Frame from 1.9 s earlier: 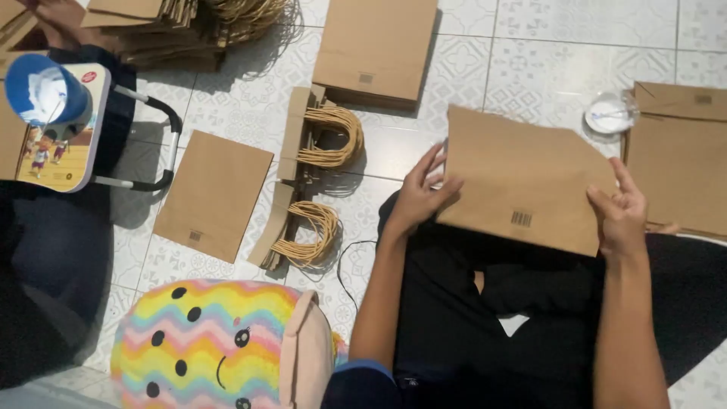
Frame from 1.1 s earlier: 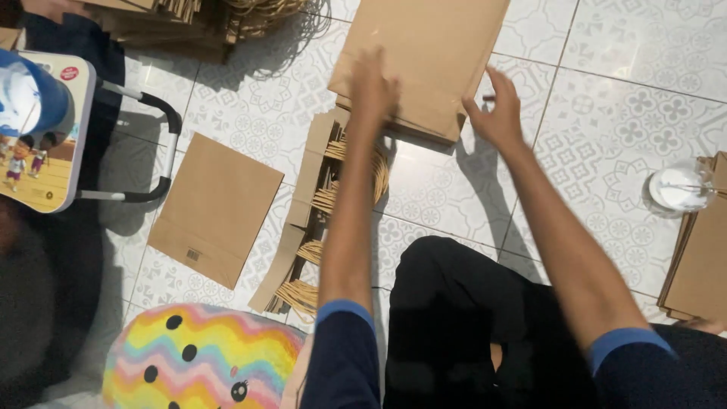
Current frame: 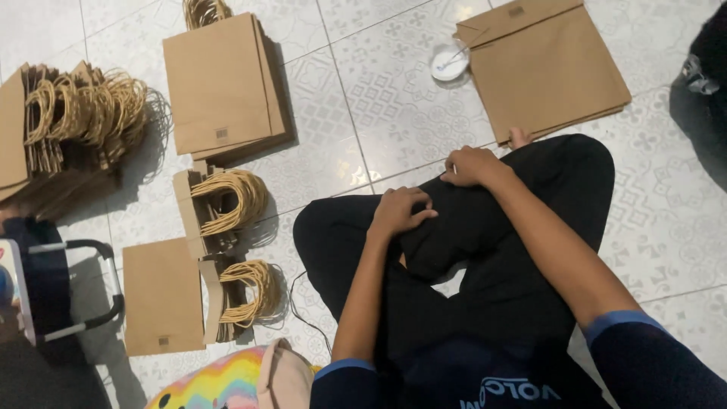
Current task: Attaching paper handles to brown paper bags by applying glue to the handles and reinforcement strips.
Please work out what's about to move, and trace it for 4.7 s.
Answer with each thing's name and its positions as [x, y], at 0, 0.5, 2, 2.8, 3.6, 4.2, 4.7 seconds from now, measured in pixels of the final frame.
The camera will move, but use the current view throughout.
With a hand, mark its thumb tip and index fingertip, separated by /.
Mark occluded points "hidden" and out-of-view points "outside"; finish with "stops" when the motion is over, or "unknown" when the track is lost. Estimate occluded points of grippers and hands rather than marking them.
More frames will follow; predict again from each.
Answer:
brown paper bag: [545, 66] [545, 66] [593, 38] [389, 104] stops
left hand: [435, 214]/[427, 211] [477, 156]/[474, 147] [507, 49]/[503, 46] [379, 159]/[355, 140] [288, 143]/[269, 134] [192, 203]/[170, 194] [183, 194]/[154, 186]
right hand: [445, 179]/[454, 176] [525, 85]/[522, 80] [686, 1]/[688, 2] [441, 148]/[444, 130] [442, 141]/[448, 130] [404, 153]/[395, 135] [398, 154]/[389, 138]

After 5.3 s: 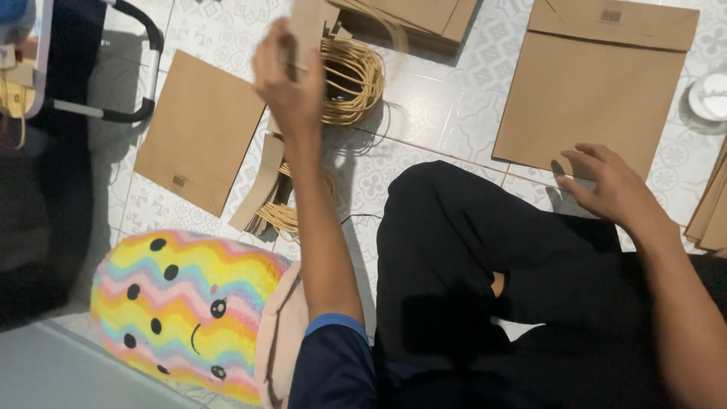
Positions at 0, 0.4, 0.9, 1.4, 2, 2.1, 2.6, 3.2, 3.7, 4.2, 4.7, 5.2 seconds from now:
paper handle with reinforcement strip: [329, 25] [621, 102] [584, 132] [579, 137] [580, 135] [587, 132] [614, 119] [662, 88] [670, 76] [655, 75] [648, 71] [647, 71]
paper handle with reinforcement strip: hidden [605, 106] [570, 130] [566, 132] [567, 133] [571, 133] stops
left hand: [311, 52]/[284, 18] [568, 110]/[590, 59] [561, 140]/[557, 105] [565, 176]/[554, 142] [546, 148]/[538, 138] [550, 144]/[548, 135] [597, 99]/[592, 115] [616, 86]/[628, 73] [624, 73]/[625, 69] [607, 69]/[619, 65] [604, 73]/[604, 80] [605, 76]/[599, 85]
right hand: [563, 183]/[569, 156] [585, 171]/[595, 147] [633, 172]/[643, 149] [571, 175]/[588, 153] [596, 168]/[611, 155] [606, 166]/[616, 154] [628, 144]/[637, 134] outside outside outside outside outside

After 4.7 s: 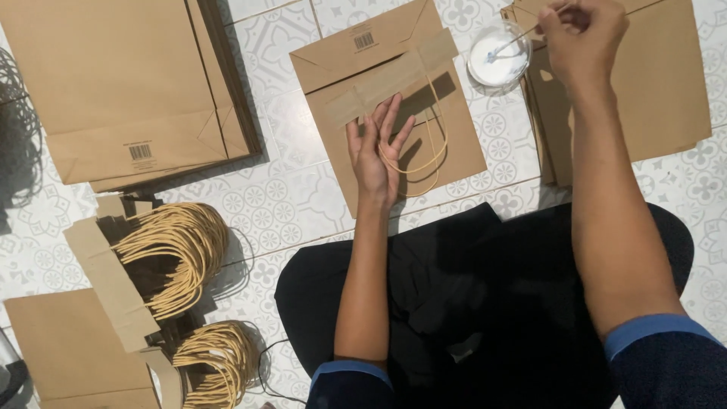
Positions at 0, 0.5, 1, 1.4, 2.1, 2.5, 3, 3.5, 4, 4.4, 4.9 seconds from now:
paper handle with reinforcement strip: [398, 98] [397, 98] [400, 100] [410, 102] [412, 104] [404, 100] [408, 102] stops
wooden glue applicator stick: [528, 32] [528, 38] [557, 34] [484, 51] [445, 67] [479, 45] [448, 64] [415, 84] [425, 77] [425, 77] [417, 85]
left hand: [365, 119]/[373, 120] [369, 120]/[371, 127] [372, 119]/[370, 126] [381, 122]/[379, 127] [380, 122]/[378, 130] [376, 122]/[375, 130] [380, 122]/[381, 125] [384, 121]/[385, 125] stops
right hand: [547, 14]/[547, 17] [545, 22]/[545, 19] [596, 2]/outside [513, 27]/[519, 16] [461, 47]/[464, 40] [497, 24]/[501, 21] [460, 49]/[463, 39] [426, 69]/[430, 59] [438, 61]/[442, 51] [438, 59]/[441, 50] [426, 73]/[430, 63]

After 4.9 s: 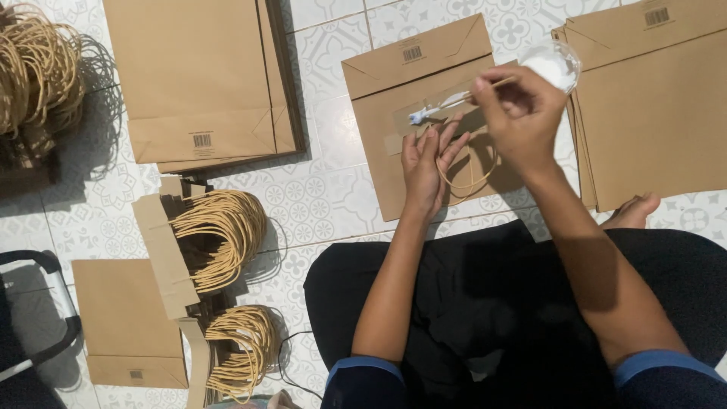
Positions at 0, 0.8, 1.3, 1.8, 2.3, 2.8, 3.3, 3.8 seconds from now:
wooden glue applicator stick: [466, 98] [458, 99] [463, 98] [472, 90] [494, 78] [512, 69] [489, 80] [469, 92]
right hand: [477, 87]/[482, 78] [470, 90]/[476, 79] [476, 86]/[482, 67] [490, 80]/[495, 55] [513, 66]/[522, 41] [532, 54]/[542, 30] [506, 66]/[515, 44] [483, 83]/[486, 60]

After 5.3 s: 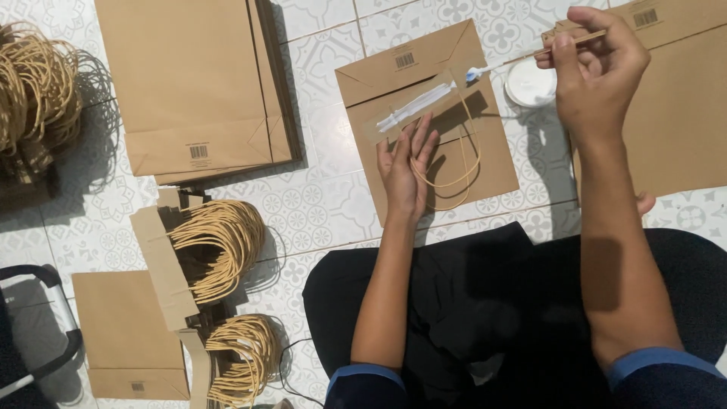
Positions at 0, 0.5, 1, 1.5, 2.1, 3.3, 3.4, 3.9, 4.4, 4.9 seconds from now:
wooden glue applicator stick: [536, 55] [538, 52] [541, 51] [518, 61] [506, 65] [510, 66] [501, 72] [513, 64] [493, 74] [510, 67]
right hand: [561, 40]/[569, 14] [560, 36]/[571, 26] [565, 36]/[574, 22] [530, 46]/[540, 39] [522, 51]/[528, 42] [528, 51]/[533, 44] [518, 57]/[527, 46] [531, 49]/[537, 43] [511, 60]/[515, 51] [527, 54]/[532, 46]

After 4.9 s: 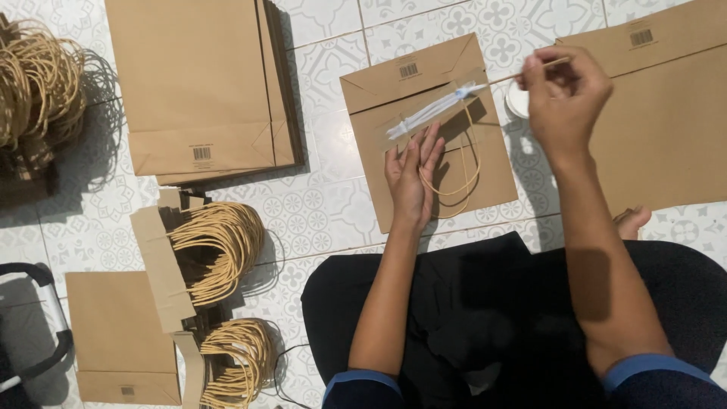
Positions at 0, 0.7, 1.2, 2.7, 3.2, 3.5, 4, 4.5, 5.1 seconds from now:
paper handle with reinforcement strip: [436, 126] [433, 127] [433, 126] [428, 124] [430, 128] [443, 134] [554, 116] [589, 155] [562, 174]
wooden glue applicator stick: [513, 76] [512, 76] [524, 65] [585, 48] [581, 92] [581, 92] [581, 92] hidden hidden
left hand: [412, 146]/[408, 151] [408, 146]/[405, 146] [407, 144]/[404, 149] [403, 143]/[400, 146] [402, 144]/[400, 142] [409, 147]/[411, 136] [421, 191]/[419, 184] [424, 220]/[426, 173] [413, 208]/[429, 166]
right hand: [531, 63]/[536, 56] [530, 60]/[536, 54] [545, 49]/[550, 45] [610, 30]/[618, 21] [551, 75]/[555, 70] [482, 122]/[466, 126] [555, 114]/[543, 110] [616, 136]/[607, 139] [566, 166]/[554, 164]

